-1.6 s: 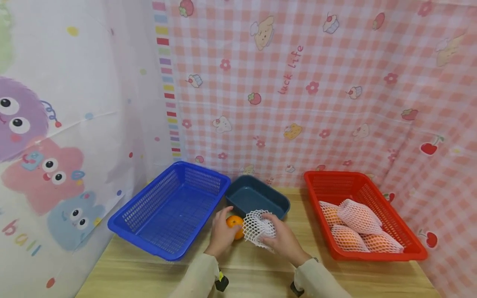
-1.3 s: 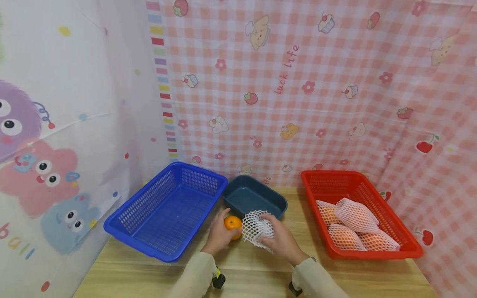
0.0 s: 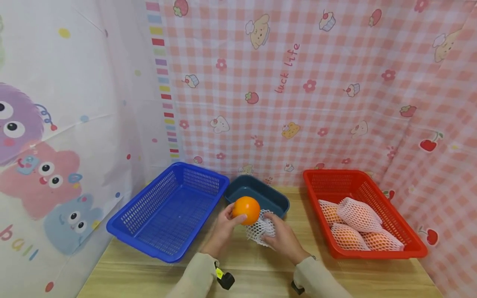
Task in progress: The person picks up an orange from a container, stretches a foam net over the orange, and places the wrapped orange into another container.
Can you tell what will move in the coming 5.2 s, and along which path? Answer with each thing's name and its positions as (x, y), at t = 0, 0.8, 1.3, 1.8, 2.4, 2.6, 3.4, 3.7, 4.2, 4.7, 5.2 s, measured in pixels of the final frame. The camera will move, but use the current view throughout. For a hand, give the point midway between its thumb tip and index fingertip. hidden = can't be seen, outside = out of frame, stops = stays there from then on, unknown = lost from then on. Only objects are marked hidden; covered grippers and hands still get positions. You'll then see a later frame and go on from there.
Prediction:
orange: (246, 210) (253, 225) (250, 225) (250, 219) (245, 219) (244, 218) (245, 210) (245, 210) (251, 221) (252, 228) (255, 227)
white foam net sleeve: (261, 229) (262, 218) (259, 216) (256, 210) (248, 208) (248, 208) (246, 209) (246, 210) (250, 223) (250, 230) (253, 229)
left hand: (242, 206) (251, 219) (245, 213) (245, 211) (241, 207) (242, 205) (239, 206) (238, 207) (242, 213) (243, 216) (223, 197)
right hand: (260, 222) (263, 214) (263, 219) (260, 215) (257, 217) (254, 220) (246, 224) (243, 228) (252, 216) (249, 225) (253, 224)

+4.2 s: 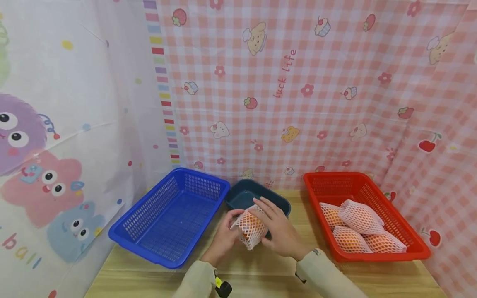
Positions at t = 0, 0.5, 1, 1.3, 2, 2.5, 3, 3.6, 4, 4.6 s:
orange: (253, 225) (253, 232) (257, 231) (258, 233) (282, 225) (334, 213) (343, 209) (336, 209) (341, 212) hidden
white foam net sleeve: (251, 227) (252, 234) (255, 233) (255, 235) (280, 226) (331, 213) (340, 209) (333, 208) (337, 210) hidden
left hand: (243, 217) (245, 220) (224, 201) (217, 205) (213, 211) stops
right hand: (253, 220) (251, 229) (254, 228) (255, 229) (280, 222) (328, 211) (337, 206) (328, 207) (335, 210) unknown

